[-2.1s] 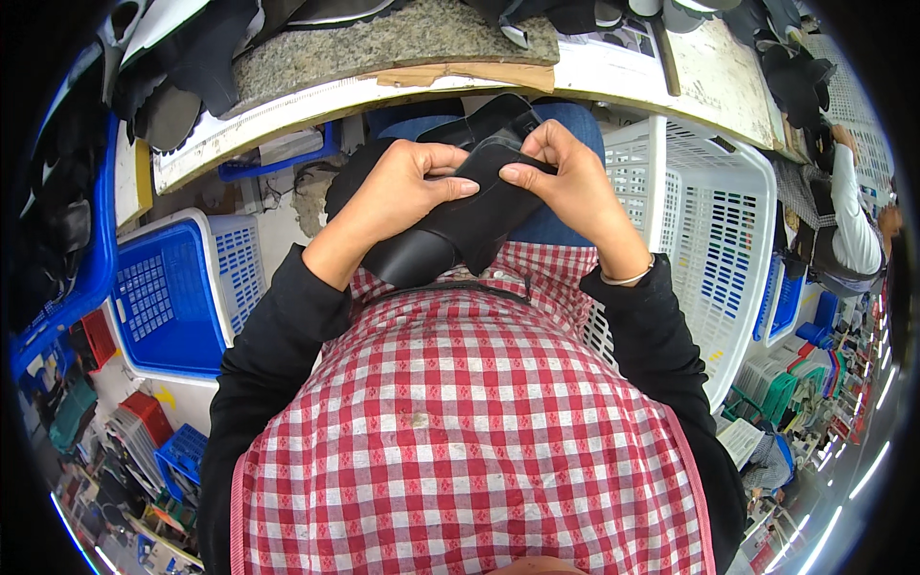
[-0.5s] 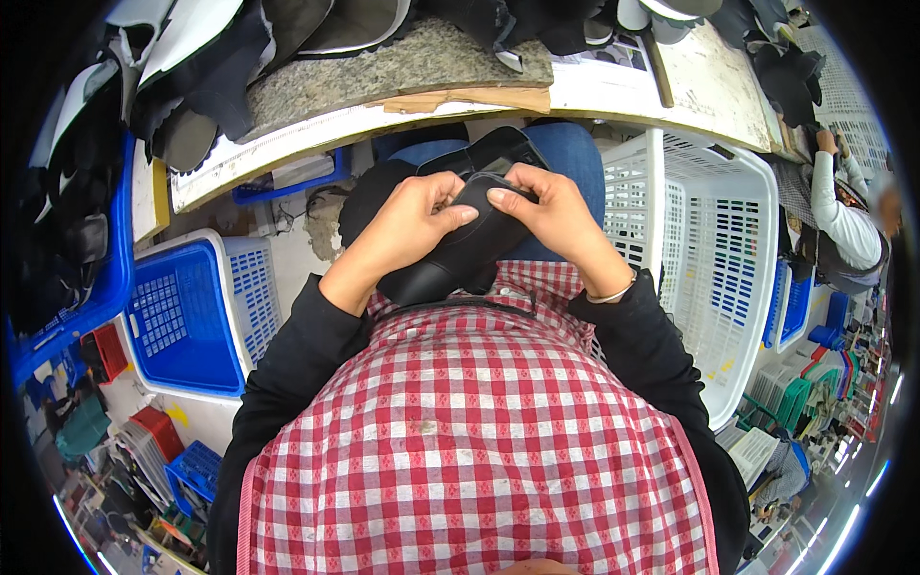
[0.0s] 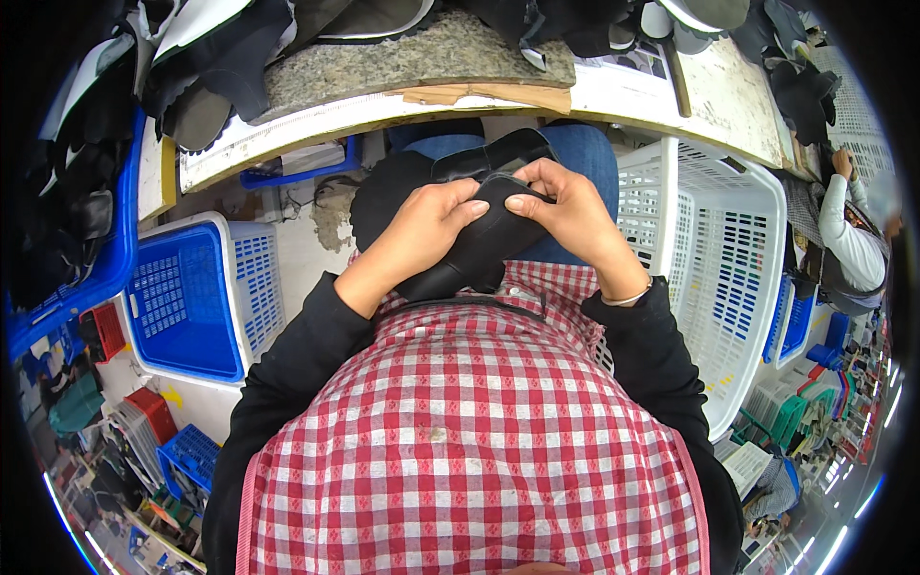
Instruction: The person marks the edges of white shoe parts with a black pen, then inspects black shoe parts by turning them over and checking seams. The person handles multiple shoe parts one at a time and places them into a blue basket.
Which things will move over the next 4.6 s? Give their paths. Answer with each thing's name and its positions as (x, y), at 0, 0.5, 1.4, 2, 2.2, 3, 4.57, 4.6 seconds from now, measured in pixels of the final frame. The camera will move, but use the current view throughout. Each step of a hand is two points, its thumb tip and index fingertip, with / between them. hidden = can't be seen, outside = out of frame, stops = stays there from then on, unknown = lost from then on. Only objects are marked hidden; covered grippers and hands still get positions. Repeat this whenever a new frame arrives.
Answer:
black leather shoe upper: (463, 230) (451, 231) (435, 235) (466, 226) (470, 224) (503, 207) (468, 250) (467, 251)
left hand: (479, 205)/(478, 205) (496, 172)/(489, 186) (494, 178)/(463, 192) (484, 207)/(476, 200) (484, 207)/(476, 193) (443, 316)/(470, 286) (511, 168)/(496, 184) (510, 169)/(494, 186)
right hand: (509, 201)/(516, 189) (499, 214)/(516, 199) (479, 219)/(502, 198) (511, 213)/(526, 198) (510, 214)/(528, 199) (534, 305)/(523, 291) (523, 221)/(547, 212) (524, 223)/(548, 214)

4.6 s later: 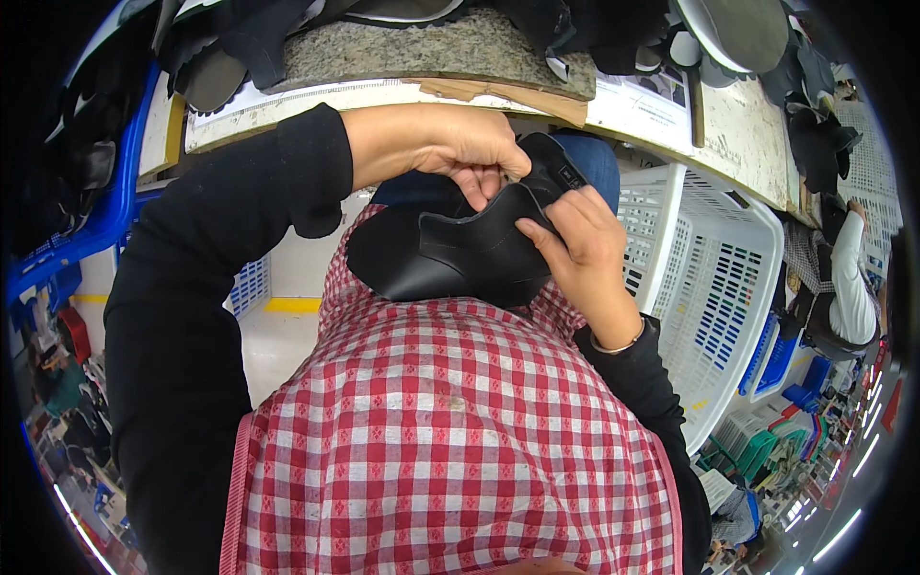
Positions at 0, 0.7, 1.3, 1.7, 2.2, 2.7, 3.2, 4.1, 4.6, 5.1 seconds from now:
black leather shoe upper: (463, 247) (476, 245) (491, 247) (494, 245) (496, 247) (499, 243) (500, 244) (307, 17) hidden hidden
left hand: (517, 173)/(499, 187) (493, 229)/(507, 207) (505, 230)/(515, 208) (505, 228)/(516, 200) (507, 225)/(517, 201) (527, 202)/(534, 182) (510, 224)/(501, 220) (328, 146)/(264, 62) unknown
right hand: (523, 228)/(548, 223) (535, 229)/(562, 219) (538, 219)/(568, 212) (544, 216)/(567, 215) (539, 216)/(558, 202) (532, 210)/(551, 201) (548, 203)/(554, 214) (318, 237)/(306, 158) (398, 232)/(387, 221) (392, 226)/(385, 220)

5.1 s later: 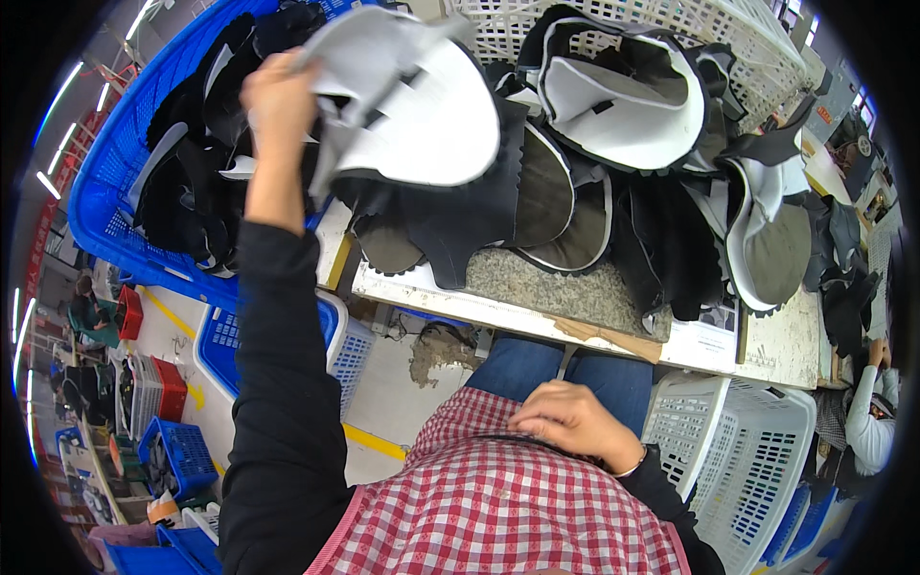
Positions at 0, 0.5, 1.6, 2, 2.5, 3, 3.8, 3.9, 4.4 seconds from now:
black shoe upper with white lining: (402, 103) (477, 360) (547, 382) (556, 328) (556, 316) (638, 348) (637, 308) (619, 302) (598, 301)
left hand: (314, 67)/(311, 62) (474, 362)/(473, 320) (491, 413)/(500, 388) (504, 397)/(551, 387) (516, 394)/(568, 387) (563, 374)/(605, 359) (557, 338)/(593, 336) (546, 328)/(587, 329) (518, 342)/(541, 337)
right hand: (523, 424)/(518, 418) (517, 335)/(532, 270) (592, 377)/(595, 375) (560, 428)/(571, 412) (608, 343)/(614, 344) (699, 385)/(673, 381) (700, 353)/(693, 302) (630, 353)/(630, 300) (619, 328)/(620, 313)

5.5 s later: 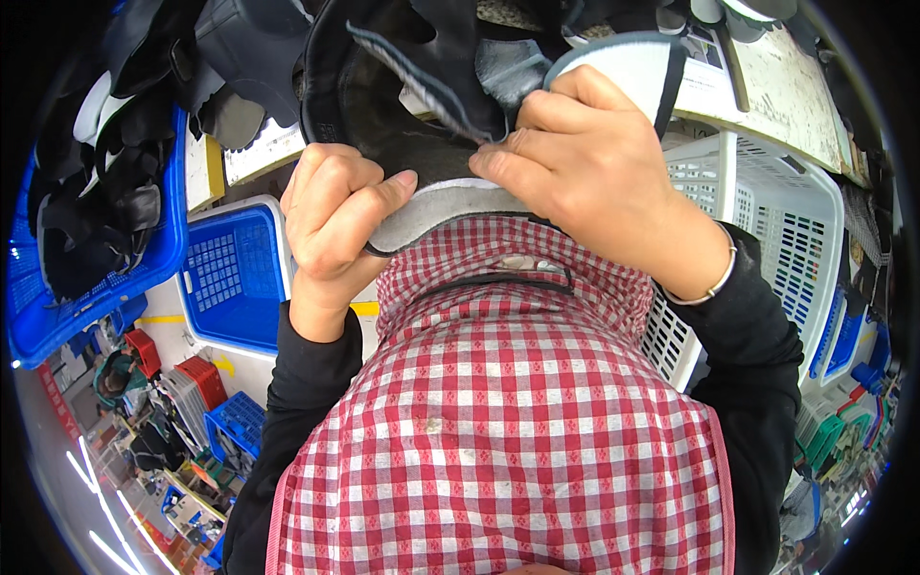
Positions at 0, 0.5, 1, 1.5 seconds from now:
black shoe upper with white lining: (467, 115) (420, 80) (328, 8) outside
left hand: (413, 208)/(405, 182) (364, 156)/(383, 131) (351, 96)/(366, 32) (323, 64)/(327, 47)
right hand: (518, 180)/(490, 154) (476, 148)/(463, 134) outside outside

